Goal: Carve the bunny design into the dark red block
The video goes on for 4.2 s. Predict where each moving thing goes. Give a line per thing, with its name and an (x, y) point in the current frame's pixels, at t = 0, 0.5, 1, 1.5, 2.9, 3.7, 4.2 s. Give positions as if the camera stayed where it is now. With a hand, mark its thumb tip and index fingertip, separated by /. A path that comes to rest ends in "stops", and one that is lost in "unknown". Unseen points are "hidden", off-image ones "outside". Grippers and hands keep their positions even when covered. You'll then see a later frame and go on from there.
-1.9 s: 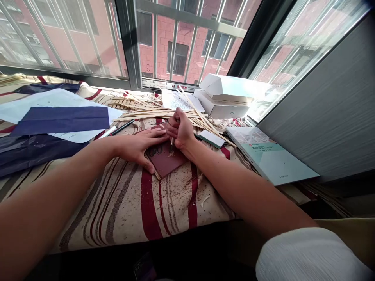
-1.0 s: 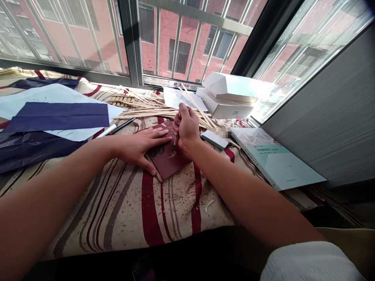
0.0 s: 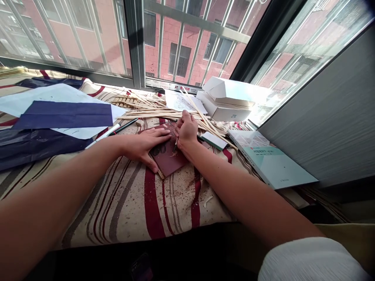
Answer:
left hand: (157, 173)/(173, 137) (150, 154)/(161, 133) (149, 153)/(158, 134) (151, 152)/(160, 133) (150, 156)/(162, 126) stops
right hand: (182, 106)/(186, 119) (186, 96)/(188, 117) (183, 104)/(185, 118) unknown

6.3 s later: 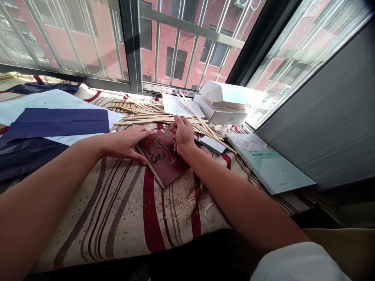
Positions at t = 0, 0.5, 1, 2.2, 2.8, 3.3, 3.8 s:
left hand: (149, 163)/(159, 133) (150, 163)/(160, 131) (149, 162)/(158, 132) (153, 171)/(162, 143) (149, 167)/(159, 140) (159, 178)/(173, 147) (160, 179)/(174, 147)
right hand: (174, 115)/(179, 123) (170, 112)/(173, 125) (170, 118)/(178, 125) (156, 115)/(167, 127) (165, 105)/(178, 123) (164, 102)/(173, 124) (161, 106)/(172, 125)

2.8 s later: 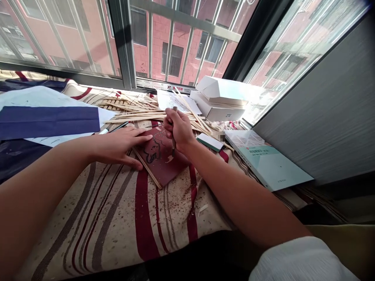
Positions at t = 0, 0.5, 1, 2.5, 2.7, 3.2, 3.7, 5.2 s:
left hand: (143, 168)/(154, 139) (153, 179)/(168, 145) stops
right hand: (158, 101)/(172, 120) (156, 98)/(167, 122) (154, 102)/(166, 123) (164, 111)/(169, 127) (168, 113)/(173, 126) (164, 116)/(172, 126) (165, 112)/(175, 124) (161, 103)/(168, 125)

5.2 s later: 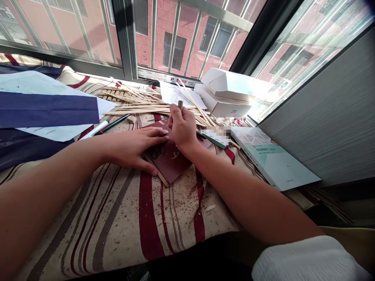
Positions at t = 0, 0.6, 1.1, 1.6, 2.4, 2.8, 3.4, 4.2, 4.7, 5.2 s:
metal carving knife: (178, 125) (180, 126) (182, 127) (186, 130) (196, 140) (201, 158) (196, 160) (194, 165) (197, 163) (193, 168)
left hand: (158, 175)/(171, 141) (158, 174)/(171, 139) (159, 174)/(170, 139) (156, 173)/(168, 140) (154, 169)/(168, 138) (159, 150)/(163, 133) (158, 153)/(159, 126) (159, 155)/(161, 125) (159, 157)/(161, 126) (160, 156)/(164, 129)
right hand: (167, 93)/(173, 118) (163, 95)/(171, 116) (174, 92)/(177, 119) unknown

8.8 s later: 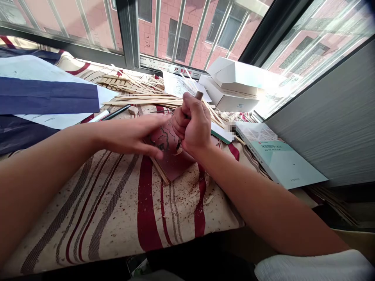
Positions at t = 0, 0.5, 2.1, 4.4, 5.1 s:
metal carving knife: (187, 123) (190, 125) (187, 125) (163, 126) (177, 119)
left hand: (162, 158)/(177, 125) (233, 101)/(225, 108) (222, 87)/(223, 94) (180, 92)/(167, 112) (154, 164)/(175, 132)
right hand: (182, 73)/(187, 109) (184, 81)/(189, 113) (174, 98)/(179, 115) (140, 101)/(159, 124) (158, 86)/(173, 107)

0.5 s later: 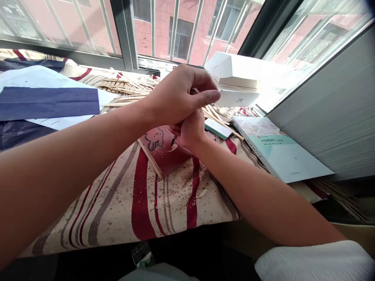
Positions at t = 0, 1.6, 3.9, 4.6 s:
metal carving knife: (182, 122) (179, 122) (154, 124) (171, 117)
left hand: (220, 95)/(215, 102) (206, 82)/(211, 89) (164, 90)/(154, 109) (151, 161)/(172, 129)
right hand: (173, 79)/(181, 110) (165, 96)/(171, 113) (131, 101)/(152, 122) (150, 85)/(166, 105)

